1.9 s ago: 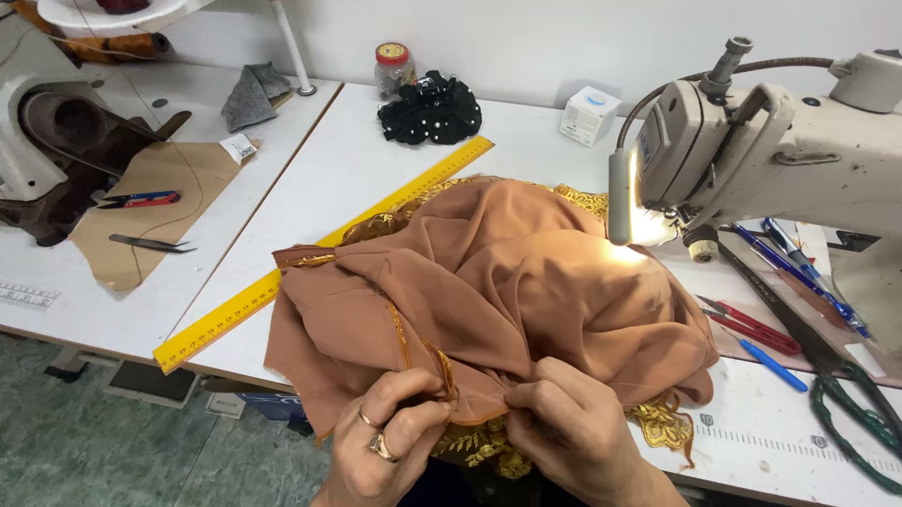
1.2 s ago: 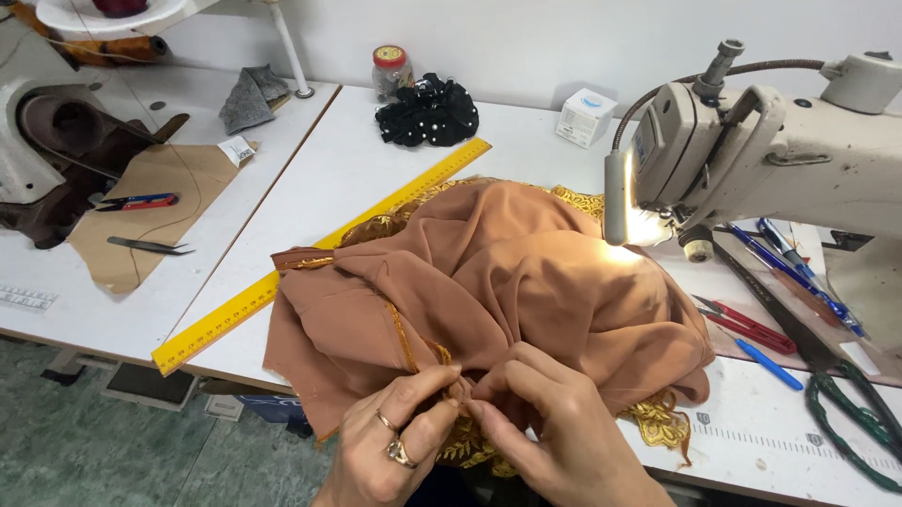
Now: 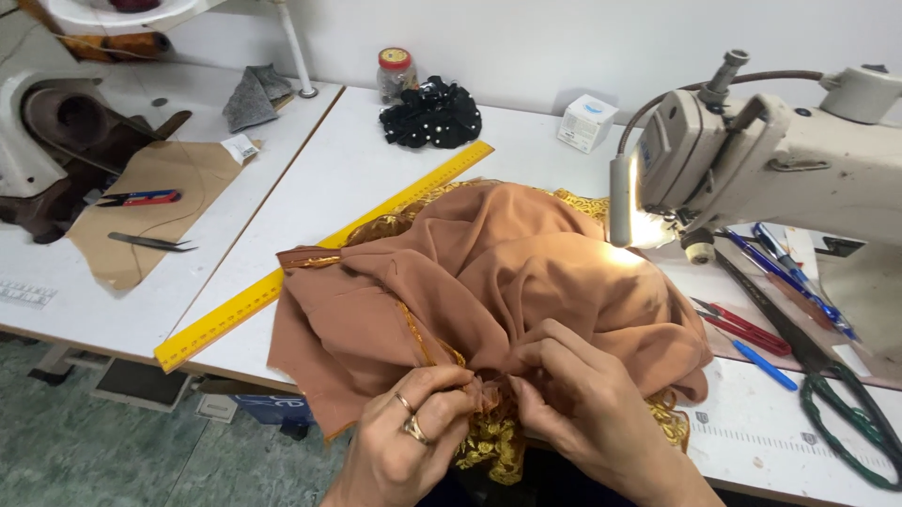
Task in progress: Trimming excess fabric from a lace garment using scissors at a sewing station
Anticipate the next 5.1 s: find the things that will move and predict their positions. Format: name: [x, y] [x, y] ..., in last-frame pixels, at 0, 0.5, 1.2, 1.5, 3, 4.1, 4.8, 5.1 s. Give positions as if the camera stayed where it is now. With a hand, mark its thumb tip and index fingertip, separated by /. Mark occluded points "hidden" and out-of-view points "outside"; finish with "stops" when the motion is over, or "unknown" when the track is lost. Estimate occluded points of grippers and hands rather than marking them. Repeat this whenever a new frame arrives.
brown garment with gold lace: [488, 310] [492, 300] [513, 293] [502, 302] [492, 307] [484, 307] stops
left hand: [474, 402]/[473, 398] [486, 368]/[489, 366] [509, 353]/[510, 348] [494, 371]/[492, 369] [448, 357]/[452, 361] [418, 349]/[438, 358] [427, 361]/[444, 358] [461, 387]/[472, 367]
right hand: [510, 379]/[511, 375] [596, 372]/[579, 368] [753, 403]/[740, 390] [502, 377]/[496, 363] [504, 382]/[497, 370] [461, 393]/[451, 371] [481, 387]/[480, 379] [484, 383]/[484, 377]

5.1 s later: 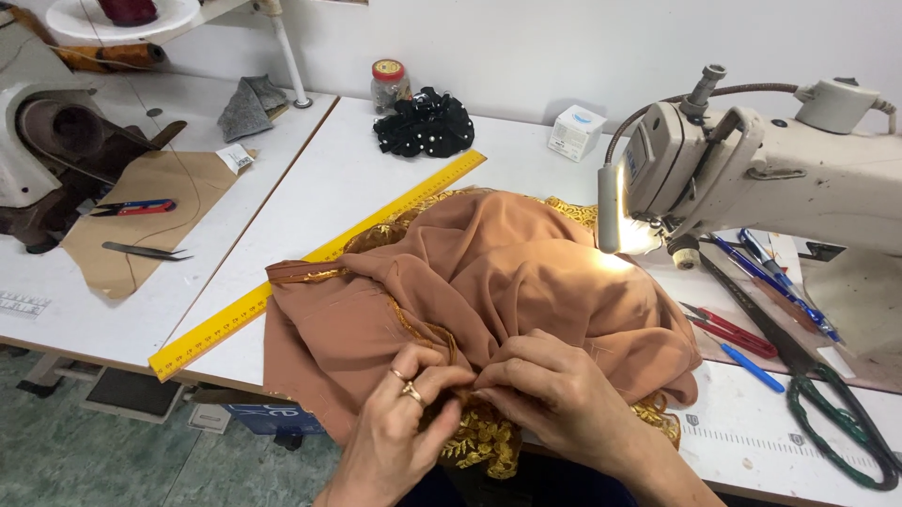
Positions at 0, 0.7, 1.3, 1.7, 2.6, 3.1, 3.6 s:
brown garment with gold lace: [479, 314] [480, 314] [480, 312] [477, 310] [467, 316] [479, 309] [484, 291]
left hand: [457, 395]/[468, 375] [446, 392]/[433, 408] [443, 398]/[437, 408] [442, 402]/[438, 399] [478, 395]/[471, 376] [492, 369]/[493, 345] [498, 348]/[502, 325]
right hand: [480, 390]/[480, 385] [468, 391]/[462, 376] [443, 410]/[448, 395] [453, 394]/[462, 398] [606, 325]/[591, 330] [759, 347]/[724, 339] unknown

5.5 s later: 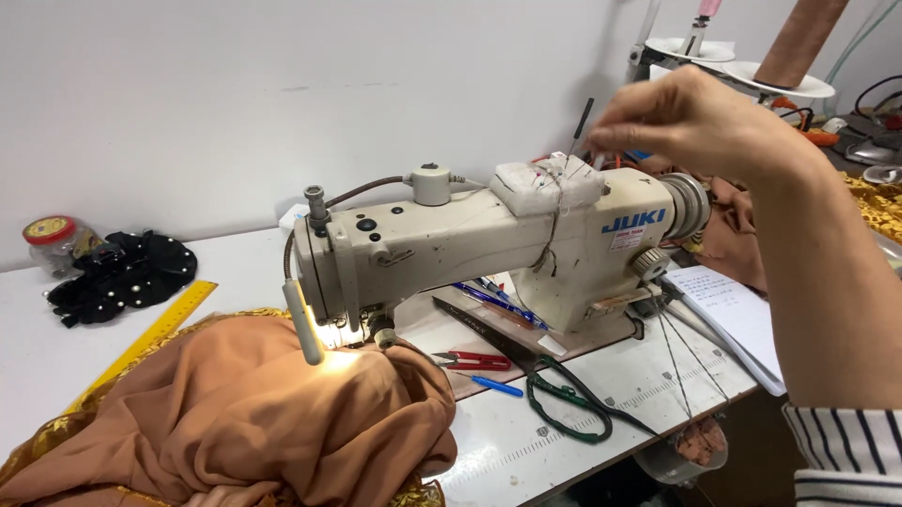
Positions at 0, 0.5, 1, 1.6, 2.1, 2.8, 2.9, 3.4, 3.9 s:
brown garment with gold lace: hidden hidden [247, 427] [248, 426] [246, 426] [244, 432] [243, 431] [245, 430] [199, 486]
right hand: [592, 140]/[582, 153] [604, 152]/[599, 163] [616, 163]/[614, 148] [667, 216]/[647, 195] [648, 243]/[643, 232] [607, 220]/[586, 175] [603, 247]/[581, 195] [629, 232]/[617, 230] [583, 384]/[572, 363]

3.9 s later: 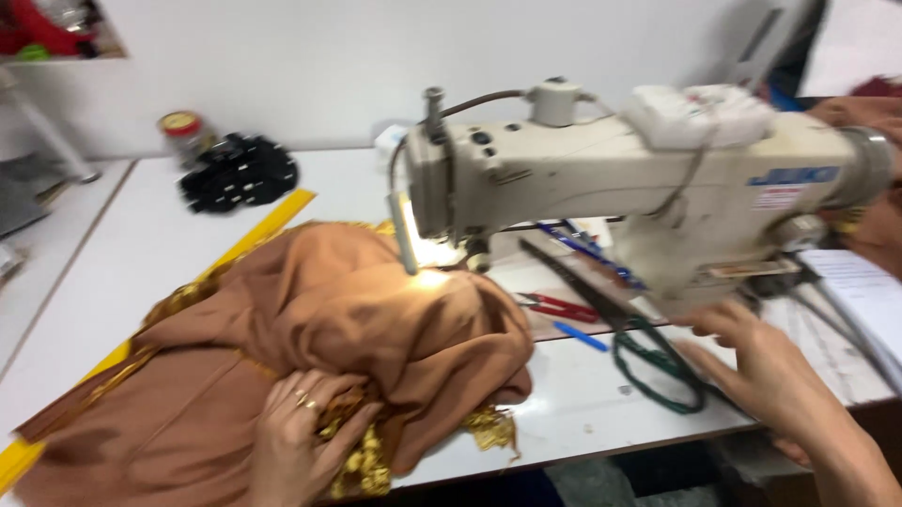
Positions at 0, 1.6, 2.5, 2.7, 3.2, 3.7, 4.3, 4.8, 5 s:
brown garment with gold lace: [303, 359] [287, 372] [257, 383] [245, 384] [242, 384] [241, 386] [226, 393] stops
large green-handled scissors: [620, 320] [718, 398] [590, 434] [603, 438] [629, 427] [599, 405] [600, 407] [614, 403] [622, 404]
left hand: [376, 406]/[362, 382] [166, 315]/[145, 283] [246, 311]/[240, 299] [366, 428]/[360, 368] [373, 368]/[377, 348] [375, 359]/[381, 348] [422, 348]/[406, 355] [401, 379]/[374, 374] [410, 363]/[410, 382]
right hand: [681, 347]/[670, 325] [730, 444]/[722, 416] [618, 466]/[585, 428] [629, 475]/[598, 427] [637, 455]/[631, 435] [602, 452]/[598, 392] [600, 452]/[597, 392] [616, 449]/[612, 389] [621, 452]/[617, 391]

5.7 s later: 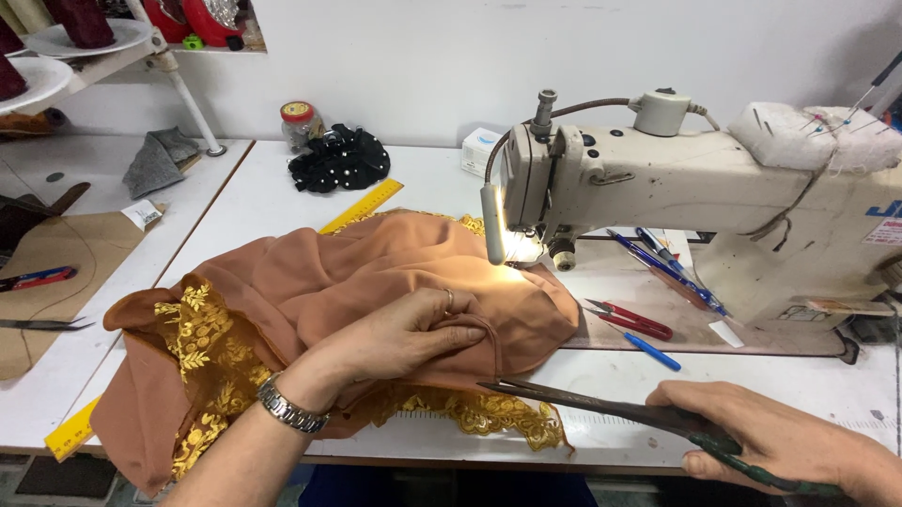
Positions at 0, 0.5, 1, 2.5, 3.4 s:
brown garment with gold lace: [341, 332] [347, 331] [338, 336] [303, 321] [299, 324]
large green-handled scissors: [679, 421] [676, 405] [710, 403] [688, 381] [638, 352]
blue seam ripper: [653, 352] [653, 352] [653, 352] [664, 339] [628, 329]
left hand: [482, 329]/[485, 343] [451, 311]/[467, 314] [454, 372]/[457, 290] [440, 225]/[433, 259] [362, 332]/[372, 319]
right hand: [678, 457]/[657, 433] [700, 440]/[665, 409] [674, 428]/[698, 407] [660, 415]/[677, 378] [643, 389]/[640, 340]

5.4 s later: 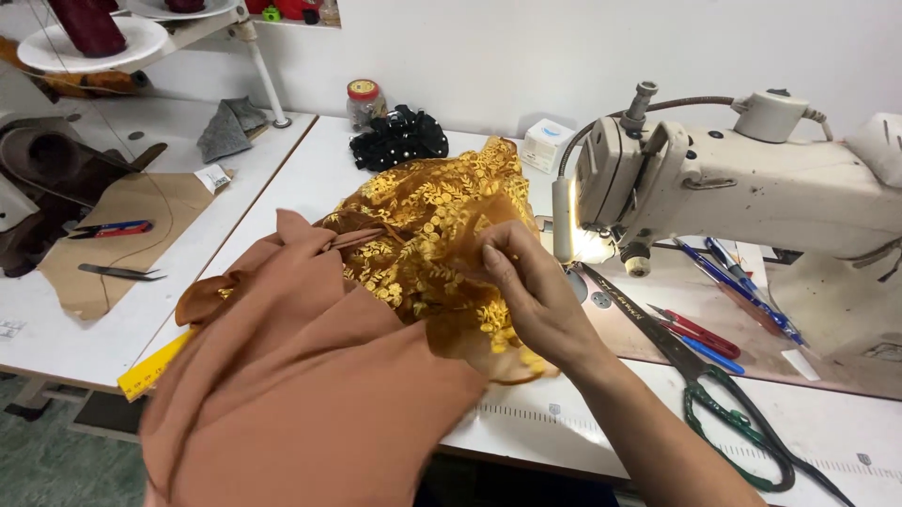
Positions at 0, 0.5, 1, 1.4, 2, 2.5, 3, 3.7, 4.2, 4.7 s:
brown garment with gold lace: [352, 324] [387, 313] [400, 303] [409, 295] [403, 299] [397, 298] [400, 297] [390, 299] [409, 284] [395, 275]
large green-handled scissors: [688, 363] [688, 363] [697, 371] [700, 374] [697, 372] [720, 387] [759, 453] [736, 408] [714, 384] [695, 359]
right hand: [486, 251]/[477, 264] [513, 314]/[485, 292] [678, 402]/[668, 355] [714, 416]/[677, 354] [719, 431]/[693, 356] [732, 442]/[709, 362] [740, 476]/[749, 469] [701, 432]/[729, 405] [705, 416]/[701, 367] [694, 390]/[696, 345]

